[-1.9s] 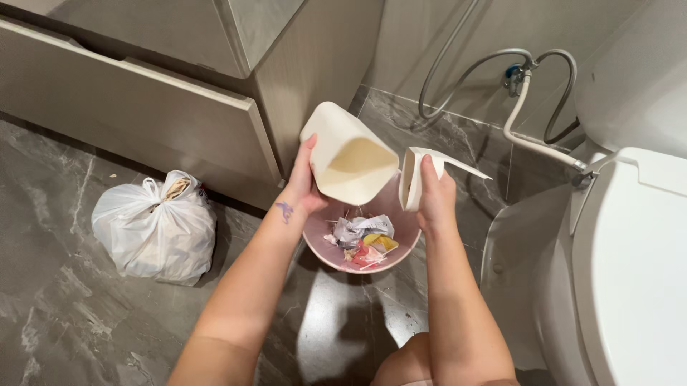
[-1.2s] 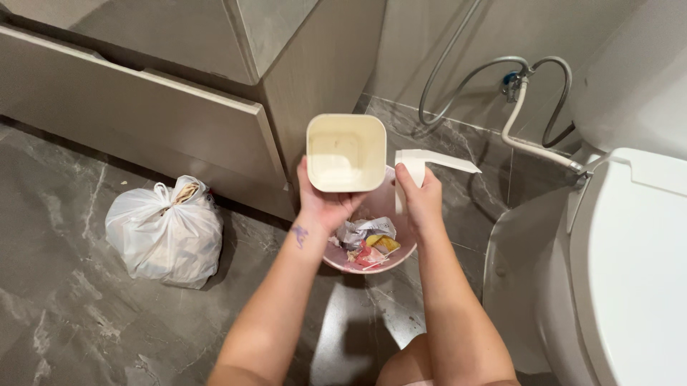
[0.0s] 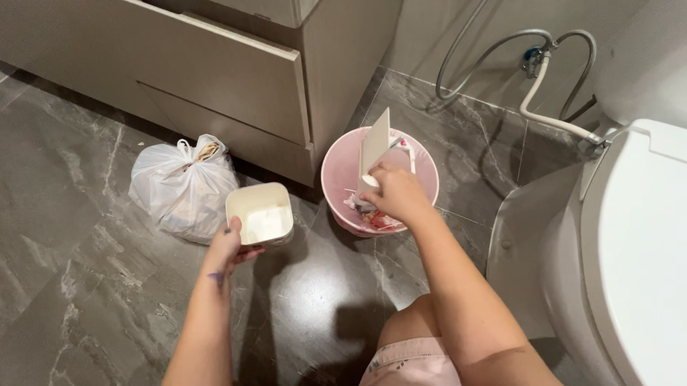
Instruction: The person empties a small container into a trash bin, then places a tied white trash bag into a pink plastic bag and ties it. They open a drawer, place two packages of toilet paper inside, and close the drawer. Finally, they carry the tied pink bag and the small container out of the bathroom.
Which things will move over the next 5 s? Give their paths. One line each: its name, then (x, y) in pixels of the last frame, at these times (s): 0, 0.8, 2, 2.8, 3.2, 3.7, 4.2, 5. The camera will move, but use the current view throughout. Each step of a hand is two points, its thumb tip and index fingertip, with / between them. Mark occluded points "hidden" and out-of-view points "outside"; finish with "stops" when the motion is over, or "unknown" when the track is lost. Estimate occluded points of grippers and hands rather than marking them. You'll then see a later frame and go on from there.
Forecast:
small cream container: (261, 214) (291, 206) stops
cream flip-top lid: (384, 153) (380, 155) (362, 149) (364, 150) (350, 146) (333, 157) (335, 135) (331, 172)
clump of paper and wrapper trash: (372, 212) (372, 212) (372, 212) (372, 212) (372, 212) (372, 212) (372, 212) (383, 173)
left hand: (237, 215)/(254, 223) (292, 198)/(269, 183) (343, 140)/(342, 123) (343, 148)/(347, 119) (322, 151)/(328, 115) (306, 148)/(305, 127) (311, 134)/(307, 107) (306, 166)/(307, 162)
right hand: (363, 198)/(371, 180) (362, 196)/(365, 177) (408, 145)/(409, 146) (395, 145)/(395, 147) (398, 158)/(406, 157) (406, 145)/(397, 134) (381, 160)/(378, 162) (382, 219)/(367, 181)

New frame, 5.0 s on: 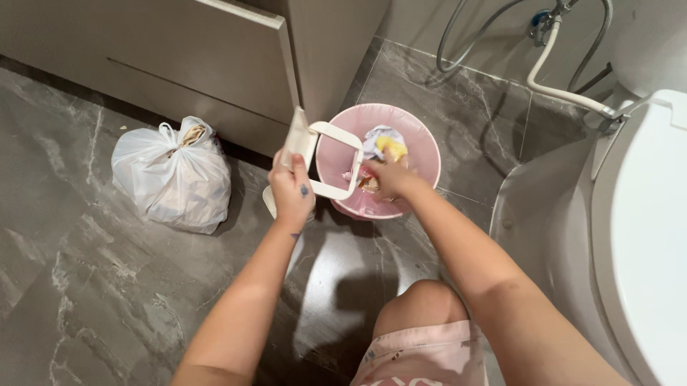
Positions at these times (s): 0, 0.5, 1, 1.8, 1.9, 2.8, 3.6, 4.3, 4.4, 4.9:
small cream container: (272, 200) (272, 200) (272, 200) (294, 201) (295, 202) (278, 192) (323, 167) (336, 158) (337, 158) (338, 166)
cream flip-top lid: (324, 158) (339, 160) (340, 157) (362, 135) (363, 135) (366, 150) (377, 129) (396, 125) (397, 126) (393, 135)
clump of paper and wrapper trash: (380, 158) (369, 160) (366, 174) stops
left hand: (296, 151)/(297, 146) (319, 153)/(317, 133) (319, 148)/(316, 128) (301, 238)/(270, 183) (301, 237)/(269, 183) (291, 222)/(266, 220) (368, 193)/(334, 130) (382, 187)/(360, 109) (383, 188)/(361, 109) (379, 198)/(353, 121)
right hand: (379, 204)/(363, 164) (352, 187)/(345, 176) (389, 137)/(375, 123) (367, 181)/(394, 118) (366, 179)/(394, 117) (370, 167)/(379, 131) (366, 167)/(398, 108) (388, 155)/(413, 101) (389, 157)/(413, 101) (382, 168)/(407, 107)

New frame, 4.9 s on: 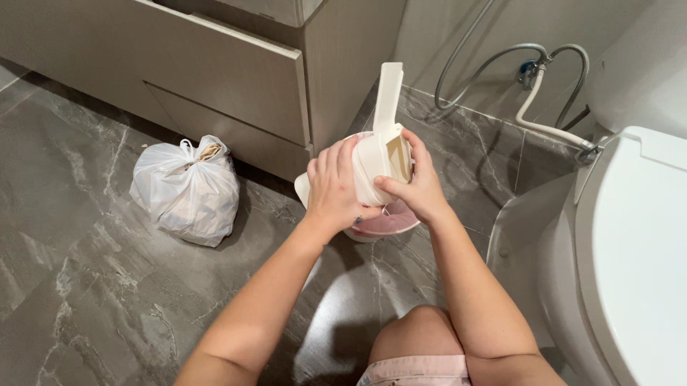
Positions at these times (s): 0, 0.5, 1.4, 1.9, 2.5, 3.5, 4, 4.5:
small cream container: (338, 177) (350, 180) (307, 208) (300, 204) (280, 215) (295, 243) stops
cream flip-top lid: (389, 150) (391, 157) (362, 184) (344, 172) (302, 184) (293, 237) stops
left hand: (375, 210)/(353, 138) (365, 204)/(330, 150) (272, 216)/(269, 177) (254, 200)/(296, 191) (247, 208)/(289, 205) (268, 163)/(249, 133) outside outside
right hand: (378, 182)/(402, 130) (378, 189)/(403, 142) (356, 198)/(369, 147) (391, 124)/(374, 117) (308, 232)/(295, 169) (272, 193)/(246, 158) outside outside

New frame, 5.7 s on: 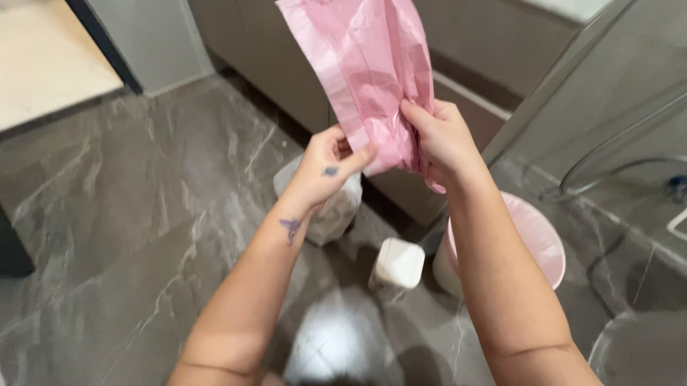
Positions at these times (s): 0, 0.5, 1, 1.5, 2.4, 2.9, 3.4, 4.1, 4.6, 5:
pink plastic bag: (367, 80) (333, 145) (346, 193) (334, 184) (328, 213) (333, 211) (329, 189) (337, 190) (308, 207) (313, 168)
left hand: (373, 148)/(374, 132) (340, 164)/(347, 169) (351, 175)/(351, 167) (337, 174)/(345, 171) (309, 202)/(323, 195) (311, 206)/(311, 165) (263, 197)/(289, 179) (345, 214)/(329, 204) (245, 185)/(246, 181) (231, 160)/(231, 146)
right hand: (406, 102)/(392, 110) (361, 169)/(374, 162) (358, 172)/(356, 175) (358, 166)/(352, 170) (363, 193)/(349, 185) (370, 204)/(363, 191) (380, 202)/(385, 166) (328, 203)/(340, 173) (379, 197)/(371, 186) (406, 165)/(395, 142)

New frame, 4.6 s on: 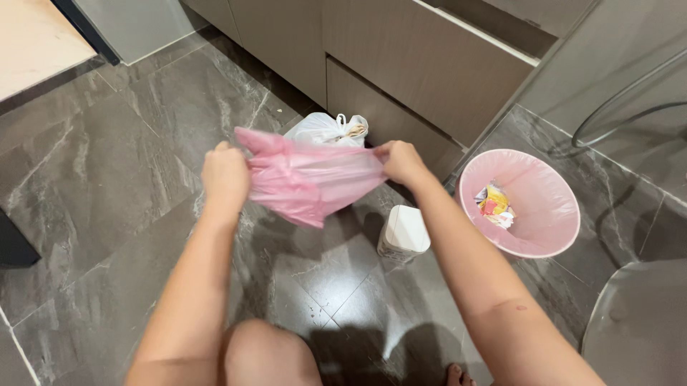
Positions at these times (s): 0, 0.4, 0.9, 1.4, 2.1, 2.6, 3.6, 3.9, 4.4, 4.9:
tied white trash bag: (327, 133) (327, 133) (327, 133) (327, 133) (327, 133) (327, 133) (318, 155) (314, 167) (321, 169) (340, 102)
pink plastic bag: (311, 178) (315, 136) (310, 151) (308, 169) (289, 220) (321, 237) (275, 210) (266, 214) (258, 222) (254, 222)
left hand: (243, 159)/(244, 154) (225, 132)/(224, 117) (196, 131)/(200, 129) (227, 212)/(232, 205) (193, 256)/(208, 234) (299, 219)/(286, 186) (232, 184)/(200, 149) (228, 183)/(195, 149) (216, 188)/(180, 155) (215, 170)/(193, 142)
right hand: (385, 162)/(376, 151) (416, 127)/(402, 101) (402, 136)/(399, 98) (396, 182)/(388, 176) (387, 204)/(364, 180) (368, 202)/(333, 178) (327, 178)/(343, 129) (326, 185)/(342, 147) (345, 164)/(349, 155) (414, 112)/(414, 99)

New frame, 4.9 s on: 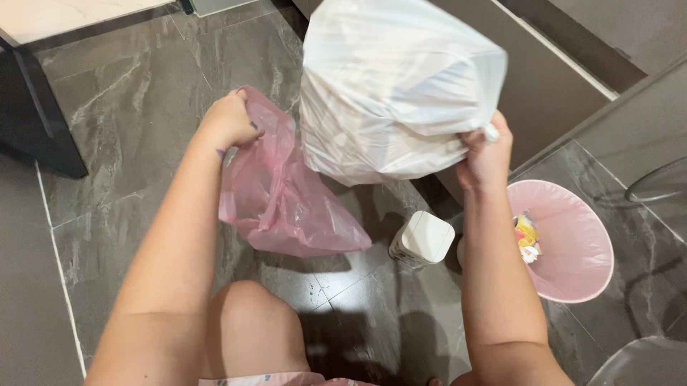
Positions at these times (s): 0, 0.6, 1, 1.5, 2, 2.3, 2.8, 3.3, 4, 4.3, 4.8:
tied white trash bag: (395, 91) (432, 99) (430, 121) (419, 120) (321, 202) (325, 212) (381, 182) (389, 189) (363, 180) (365, 171) (386, 195)
pink plastic bag: (281, 191) (284, 157) (271, 149) (303, 191) (249, 205) (263, 196) (373, 198) (362, 207) (352, 195) (355, 178) (381, 203)
left hand: (258, 132)/(244, 101) (281, 83)/(248, 42) (243, 143)/(237, 118) (305, 142)/(309, 108) (259, 142)/(253, 99) (284, 168)/(307, 115) (346, 175)/(361, 94) (354, 196)/(342, 161) (301, 151)/(301, 158) (278, 130)/(284, 146) (325, 135)/(331, 157)
right hand: (465, 121)/(469, 107) (487, 141)/(492, 127) (472, 154)/(482, 140) (472, 158)/(467, 142) (366, 223)/(359, 205) (346, 207)/(347, 204) (331, 173)/(327, 166) (345, 185)/(346, 176) (412, 195)/(415, 196) (440, 157)/(434, 149) (451, 199)/(456, 200)

